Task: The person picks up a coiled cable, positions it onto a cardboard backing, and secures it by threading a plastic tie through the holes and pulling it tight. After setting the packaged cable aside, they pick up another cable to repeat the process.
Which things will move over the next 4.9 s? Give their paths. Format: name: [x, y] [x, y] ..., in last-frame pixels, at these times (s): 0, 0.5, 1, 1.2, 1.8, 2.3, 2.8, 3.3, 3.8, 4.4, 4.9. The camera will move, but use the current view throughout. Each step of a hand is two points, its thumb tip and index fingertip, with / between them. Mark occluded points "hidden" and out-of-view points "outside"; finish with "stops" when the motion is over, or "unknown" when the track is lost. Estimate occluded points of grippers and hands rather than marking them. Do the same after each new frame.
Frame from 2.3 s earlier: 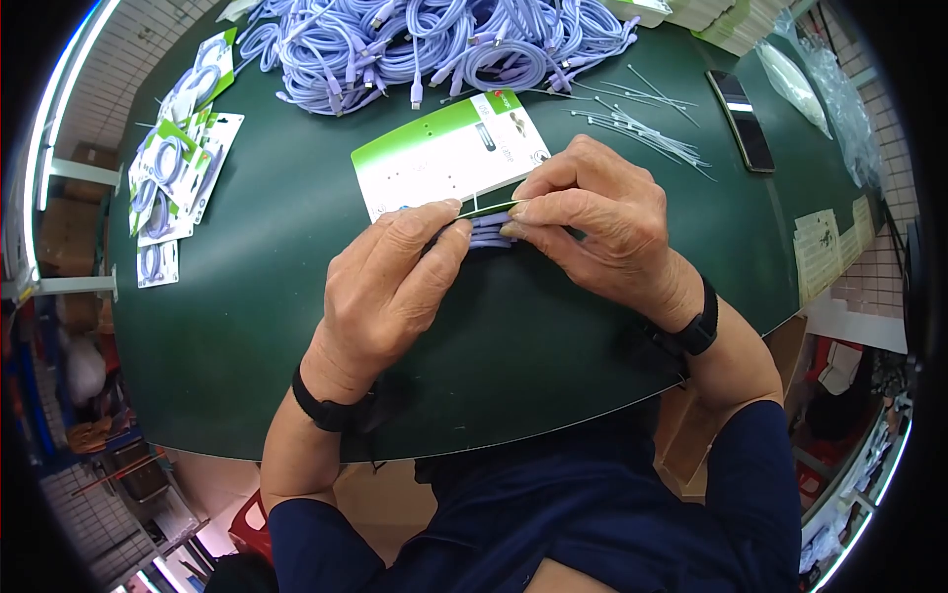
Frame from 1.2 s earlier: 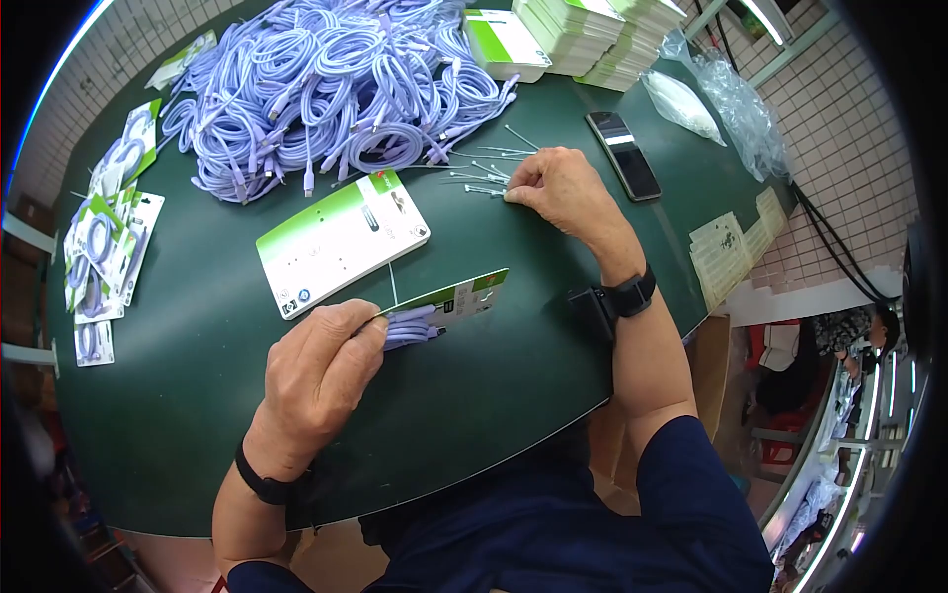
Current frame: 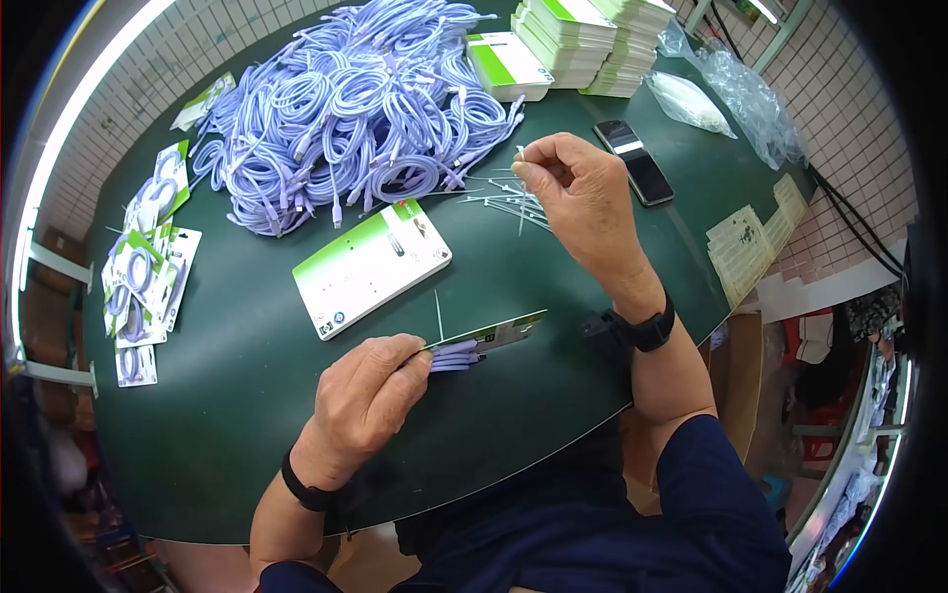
backing card with coiled purple cable: [465, 345] [469, 357] [465, 354] [466, 354] [467, 353] [468, 353] [466, 354] [464, 356] [454, 361] [426, 362] [436, 364]
white zip tie: [521, 190] [477, 266] [472, 260] [469, 266] [440, 296] [436, 303] [443, 361] [456, 363] [429, 335] [398, 300] [409, 307]
left hand: [419, 364]/[422, 359] [426, 375]/[428, 364] [425, 372]/[424, 366] [421, 375]/[422, 363] [424, 373]/[424, 359] [424, 374]/[425, 358] [421, 368]/[421, 363] [425, 373]/[425, 365] [415, 366]/[413, 358] [394, 349]/[394, 332] [404, 350]/[406, 335]
right hand: [518, 164]/[522, 163] [466, 222]/[466, 235] [457, 232]/[458, 240] [460, 227]/[458, 229] [435, 261]/[434, 263] [429, 276]/[430, 279] [431, 320]/[439, 316] [430, 341]/[442, 329] [433, 305]/[435, 295] [431, 339]/[414, 317] [416, 323]/[418, 306]

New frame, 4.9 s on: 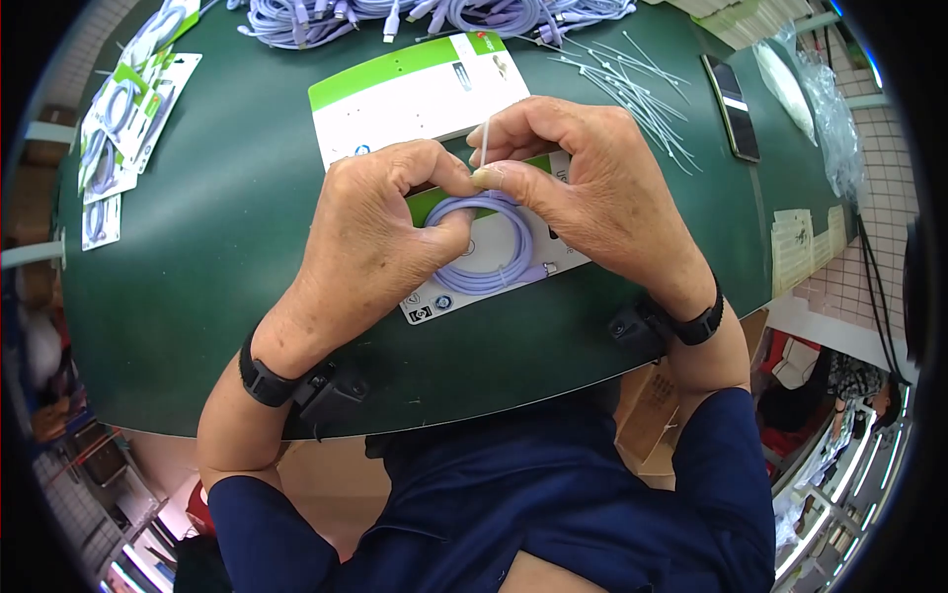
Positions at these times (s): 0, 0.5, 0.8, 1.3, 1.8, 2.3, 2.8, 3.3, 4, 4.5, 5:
backing card with coiled purple cable: [496, 242] [500, 252] [501, 256] [505, 264] [498, 259] [488, 254] [485, 248] [483, 246] [482, 249] [474, 256] [496, 226]
white zip tie: [484, 151] [482, 163] [485, 170] [489, 169] [493, 160] [513, 258] [487, 204] [482, 217] [483, 218] [481, 213] [464, 191]
left hand: [455, 212]/[464, 192] [467, 219]/[474, 201] [469, 222]/[475, 208] [473, 231]/[482, 216] [465, 223]/[470, 209] [461, 216]/[478, 188] [451, 212]/[485, 181] [440, 214]/[475, 187] [439, 218]/[477, 189] [443, 224]/[480, 194] [423, 198]/[466, 165]
right hand: [491, 176]/[497, 154] [487, 167]/[496, 159] [484, 153]/[494, 143] [481, 146]/[493, 138] [489, 171]/[474, 150] [506, 241]/[477, 223] [500, 231]/[490, 226] [498, 238]/[527, 244] [490, 228]/[524, 238] [495, 241]/[499, 247] [616, 68]/[623, 60]

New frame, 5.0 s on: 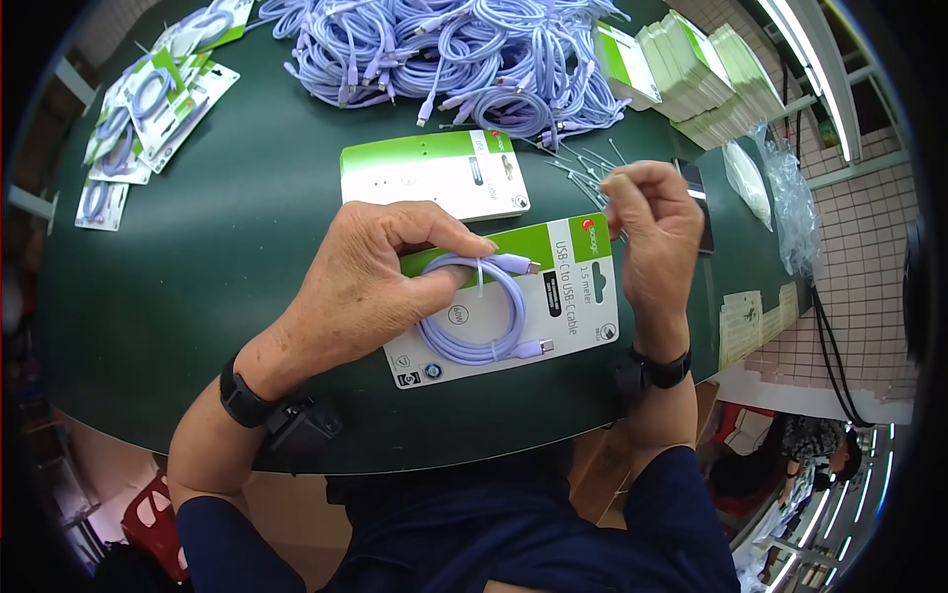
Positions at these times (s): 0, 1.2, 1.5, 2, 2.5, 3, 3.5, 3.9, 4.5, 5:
backing card with coiled purple cable: [501, 304] [510, 336] [514, 333] [524, 310] [483, 198] [482, 212] [487, 206] [486, 220] [494, 296] [474, 214]
white zip tie: [480, 274] [493, 308] [494, 266] [509, 241] hidden hidden hidden hidden hidden hidden
left hand: [448, 275]/[484, 255] [463, 315]/[511, 280] [481, 336]/[520, 292] [487, 310]/[514, 264] [443, 210]/[433, 171] [449, 208]/[440, 181] [459, 224]/[454, 205] [466, 239]/[449, 224] [468, 285]/[485, 242] [453, 215]/[404, 114]
right hand: [604, 189]/[610, 182] [494, 269]/[518, 256] [499, 265]/[523, 260] [537, 214]/[534, 215] [494, 245]/[482, 200] [488, 256]/[476, 210] [516, 214]/[537, 168] [503, 228]/[508, 211] [504, 281]/[534, 202] [521, 238]/[528, 217]

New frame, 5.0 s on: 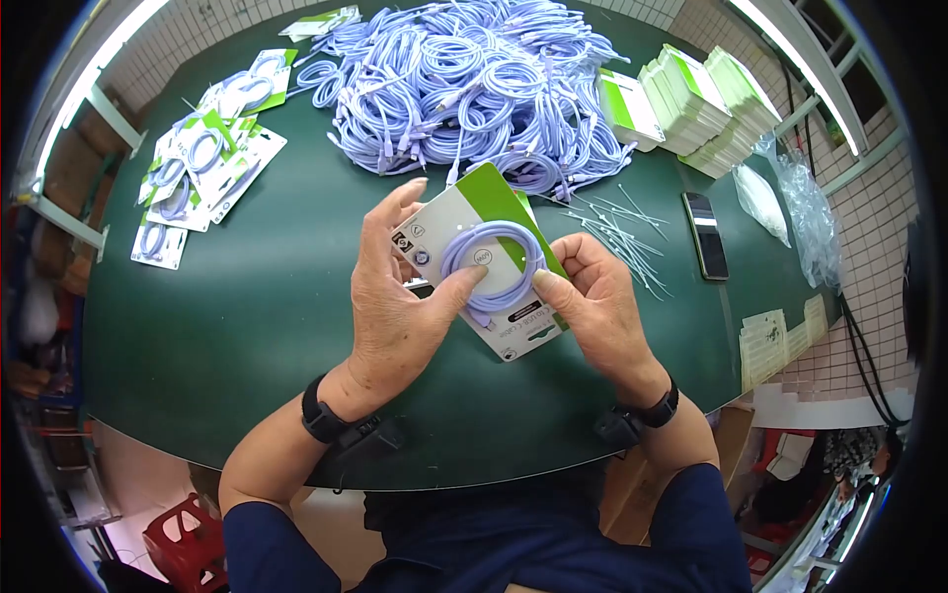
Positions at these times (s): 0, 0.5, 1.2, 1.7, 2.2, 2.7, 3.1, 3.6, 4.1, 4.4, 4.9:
backing card with coiled purple cable: [490, 265] [494, 297] [505, 310] [519, 311] [497, 267] [506, 269] [519, 287] [543, 326] [501, 256] [490, 244] [476, 240]
white zip tie: hidden hidden hidden hidden hidden hidden hidden hidden hidden [615, 217] [586, 253]
left hand: [473, 267]/[430, 191] [484, 289]/[483, 259] [492, 289]/[490, 267] [499, 297]/[494, 269] [466, 259]/[461, 230] [486, 287]/[475, 247] [506, 308]/[501, 272] [517, 327]/[534, 302] [480, 283]/[478, 241] [486, 285]/[476, 241] [481, 273]/[458, 259]
right hand: [530, 282]/[537, 265] [513, 290]/[526, 244] [518, 293]/[540, 274] [528, 293]/[550, 276] [567, 274]/[590, 225] [627, 237]/[633, 233] [616, 240]/[619, 242] [616, 240]/[617, 240] [622, 224]/[627, 218] [614, 218]/[623, 215] [597, 276]/[605, 278]

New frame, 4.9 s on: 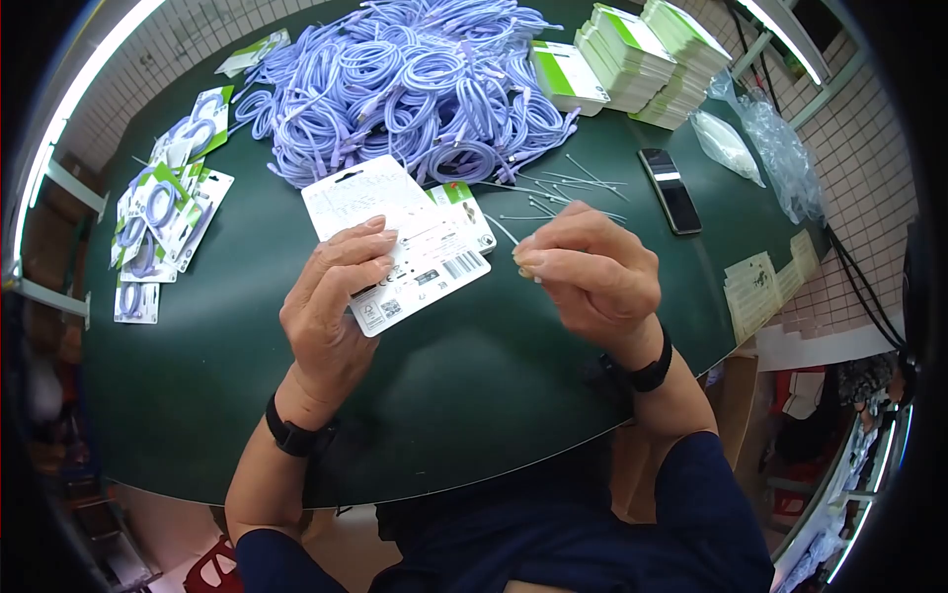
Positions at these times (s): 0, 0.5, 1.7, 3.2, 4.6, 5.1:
backing card with coiled purple cable: [400, 246] [397, 245] [401, 243] [436, 319] stops
white zip tie: [510, 237] [487, 313] [466, 332] [448, 356] [459, 353] [477, 355]
left hand: [413, 277]/[383, 269] [410, 287]/[391, 284] [413, 292]/[396, 287] [398, 290]/[412, 279] [424, 309]/[427, 266] [411, 297]/[424, 264]
right hand: [531, 258]/[531, 262] [518, 339]/[524, 339] [493, 354]/[497, 357] [518, 268]/[527, 251] [464, 339]/[467, 339] [456, 344]/[479, 345]

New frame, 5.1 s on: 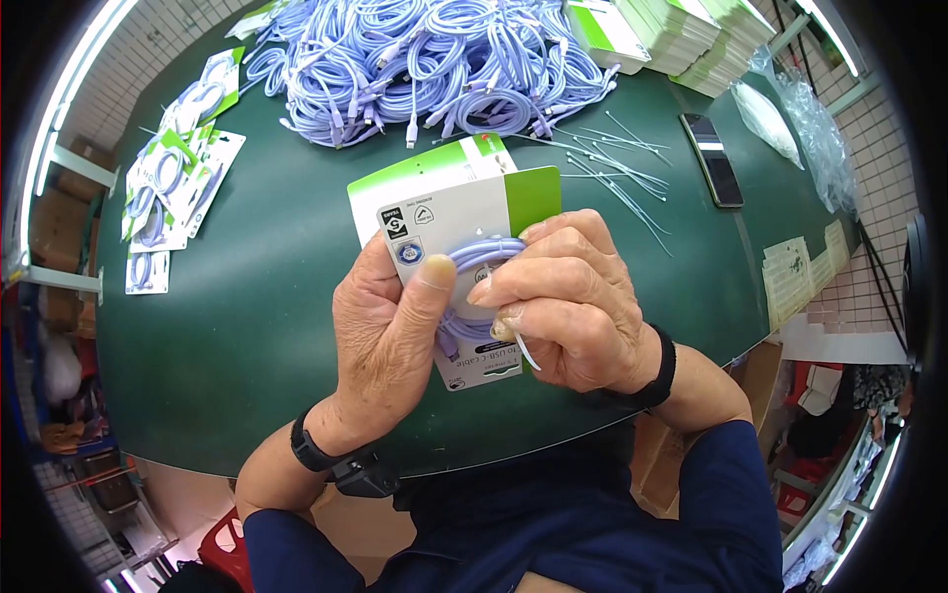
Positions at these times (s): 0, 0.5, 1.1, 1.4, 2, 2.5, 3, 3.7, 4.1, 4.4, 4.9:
backing card with coiled purple cable: [471, 280] [461, 284] [460, 288] [461, 288] [474, 291] [473, 293] [473, 289] [487, 306] [486, 302] stops
white zip tie: [514, 332] [509, 344] [529, 331] [531, 329] [538, 321] [539, 309] [520, 316] [521, 230] [513, 245] [500, 259] [496, 264]
left hand: [436, 260]/[453, 221] [405, 233]/[450, 217] [412, 233]/[453, 219] [419, 240]/[456, 225] [470, 277]/[457, 222] [465, 271]/[461, 225] [460, 265]/[458, 221] [480, 278]/[483, 234] [475, 275]/[479, 230] [468, 274]/[472, 228] [466, 273]/[472, 229]
right hand: [489, 317]/[518, 320] [484, 334]/[513, 336] [499, 333]/[520, 322] [505, 340]/[527, 331] [511, 333]/[536, 322] [511, 322]/[533, 307] [495, 332]/[518, 309] [510, 252]/[519, 239] [518, 278]/[500, 262] [517, 312]/[498, 296] [514, 318]/[493, 301]

